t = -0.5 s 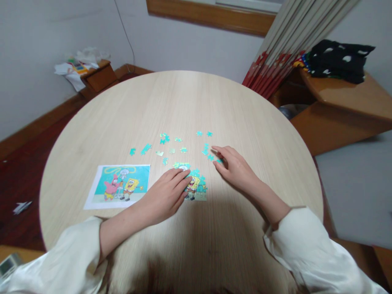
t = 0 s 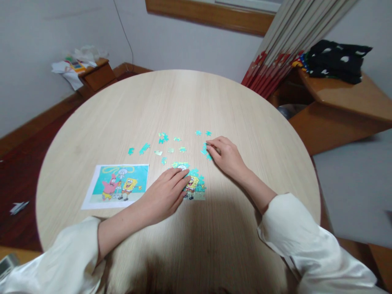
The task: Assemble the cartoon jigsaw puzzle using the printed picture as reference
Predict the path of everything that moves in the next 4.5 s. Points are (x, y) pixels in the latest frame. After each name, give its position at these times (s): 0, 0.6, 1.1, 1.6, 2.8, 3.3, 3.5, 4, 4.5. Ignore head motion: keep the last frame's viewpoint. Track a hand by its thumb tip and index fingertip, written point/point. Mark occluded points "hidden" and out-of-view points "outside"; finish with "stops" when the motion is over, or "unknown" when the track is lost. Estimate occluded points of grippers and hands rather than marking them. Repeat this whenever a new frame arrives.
green and yellow puzzle piece: (176, 139) (176, 139) (176, 139) (176, 139) (176, 139) (179, 140) (181, 142) (191, 159) (191, 165)
right hand: (208, 146)/(203, 145) (204, 149)/(205, 146) (206, 145)/(205, 145) (206, 145)/(204, 144) (180, 140)/(174, 144) (183, 140)/(179, 140) (180, 143)/(182, 142) (187, 157)/(190, 158) (192, 164)/(193, 164)

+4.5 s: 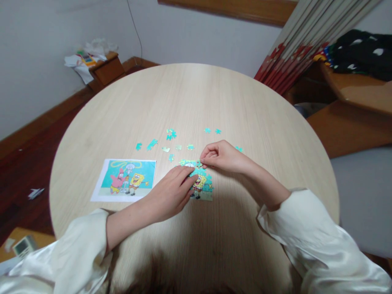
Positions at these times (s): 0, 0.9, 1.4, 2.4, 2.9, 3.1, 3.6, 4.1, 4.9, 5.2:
left hand: (193, 188)/(201, 180) (193, 188)/(202, 180) (193, 188)/(201, 180) (195, 186)/(198, 178) (194, 189)/(198, 172) stops
right hand: (200, 163)/(202, 163) (202, 162)/(200, 165) (201, 162)/(202, 165) (222, 157)/(223, 160) (221, 158)/(220, 161) stops

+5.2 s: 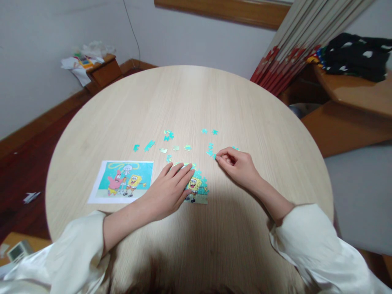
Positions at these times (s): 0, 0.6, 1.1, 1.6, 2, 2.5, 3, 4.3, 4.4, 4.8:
turquoise puzzle piece: (205, 131) (205, 131) (205, 131) (205, 131) (205, 132) (205, 142) (199, 165) stops
right hand: (217, 158)/(217, 160) (217, 158)/(217, 160) (217, 159)/(216, 161) (204, 135)/(202, 128) (205, 133)/(205, 131) (204, 143)/(206, 143) (199, 165)/(198, 168) (199, 166)/(202, 164) (200, 161)/(207, 160) (225, 154)/(231, 157)

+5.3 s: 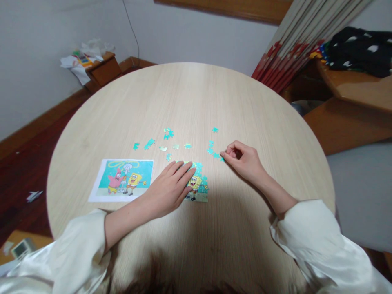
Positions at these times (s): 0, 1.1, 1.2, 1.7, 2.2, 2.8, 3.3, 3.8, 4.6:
left hand: (191, 185)/(196, 170) (193, 186)/(199, 170) (194, 187)/(200, 171) (194, 189)/(199, 172) (203, 215)/(206, 217) (197, 203)/(190, 215) (193, 195)/(196, 195) (199, 209)/(198, 182) (194, 198)/(191, 204)
right hand: (222, 153)/(228, 157) (221, 154)/(228, 158) (221, 154)/(228, 158) (220, 154)/(228, 158) (220, 154)/(228, 158) (221, 154)/(228, 158) (226, 151)/(222, 152) (234, 150)/(223, 150) (199, 191)/(188, 179)

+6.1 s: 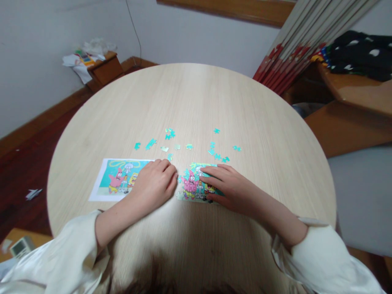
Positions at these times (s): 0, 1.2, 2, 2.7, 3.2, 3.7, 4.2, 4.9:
left hand: (176, 173)/(173, 176) (176, 173)/(174, 175) (165, 159)/(169, 155) (163, 162)/(173, 161) (162, 164)/(170, 168) (164, 164)/(167, 172) (164, 164)/(167, 173) (163, 162)/(166, 166)

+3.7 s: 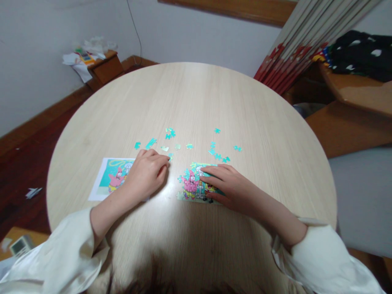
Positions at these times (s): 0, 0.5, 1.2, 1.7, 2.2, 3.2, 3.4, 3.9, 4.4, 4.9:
printed cartoon reference picture: (122, 179) (122, 179) (122, 179) (124, 178) (126, 173) (129, 174) stops
pale green puzzle piece: (168, 130) (168, 130) (168, 130) (168, 130) (168, 130) (167, 131) (167, 131) (161, 133) (152, 130) hidden
left hand: (164, 164)/(167, 172) (164, 164)/(167, 173) (163, 162)/(166, 165) (178, 152)/(181, 150) (185, 148)/(188, 148) (173, 135)/(168, 142) (167, 135)/(162, 142) (158, 134)/(161, 135) (145, 129)/(151, 129) (162, 130)/(168, 126)

